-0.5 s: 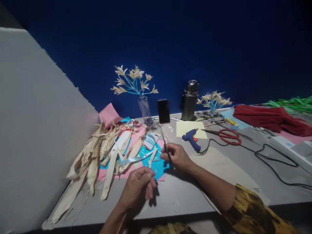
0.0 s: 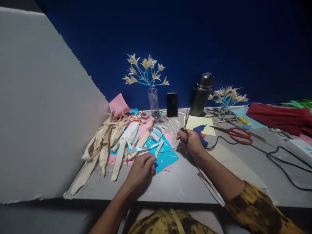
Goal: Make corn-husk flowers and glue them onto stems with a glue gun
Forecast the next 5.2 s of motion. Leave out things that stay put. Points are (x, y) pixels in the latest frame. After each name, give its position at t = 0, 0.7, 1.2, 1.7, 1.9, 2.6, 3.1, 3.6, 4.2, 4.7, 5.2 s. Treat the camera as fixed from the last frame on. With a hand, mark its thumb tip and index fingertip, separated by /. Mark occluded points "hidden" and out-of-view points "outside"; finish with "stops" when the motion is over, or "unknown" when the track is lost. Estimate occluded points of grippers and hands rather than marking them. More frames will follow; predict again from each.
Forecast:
black-handled scissors: (185, 128) (177, 134) (181, 131) (175, 136) (171, 138) (171, 140) (170, 142) (168, 142) (169, 145) (172, 152) hidden
short corn-husk strip: (159, 148) hidden hidden (170, 136) hidden hidden hidden hidden (162, 133) (172, 143) (174, 145)
left hand: (156, 156)/(154, 164) (158, 147)/(159, 150) (167, 145)/(170, 146) (169, 138)/(167, 141) (175, 142)/(173, 145) (174, 143)/(171, 144) (171, 142)/(169, 144) (169, 143)/(167, 144) (162, 133)/(159, 137) (174, 145)/(171, 147) (174, 146)/(169, 148)
right hand: (178, 132)/(178, 138) (171, 142)/(172, 142) (174, 140)/(175, 139) (172, 142)/(177, 144) (172, 145)/(174, 147) (173, 147)/(170, 143) (169, 151)/(170, 151) (167, 151)/(174, 152) (174, 151)/(177, 151) (171, 145)/(174, 142) (178, 138)/(175, 141)

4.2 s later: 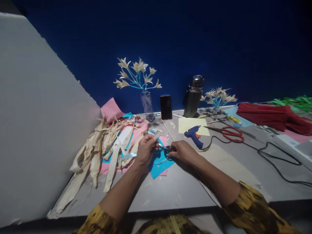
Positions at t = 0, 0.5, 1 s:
black-handled scissors: (164, 149) (167, 156) hidden
short corn-husk strip: (157, 137) (167, 146) (169, 148)
left hand: (157, 137)/(154, 141) (169, 149)/(167, 151) (169, 150)/(165, 152)
right hand: (170, 155)/(173, 154) (166, 149)/(169, 145) (173, 141)/(170, 144)

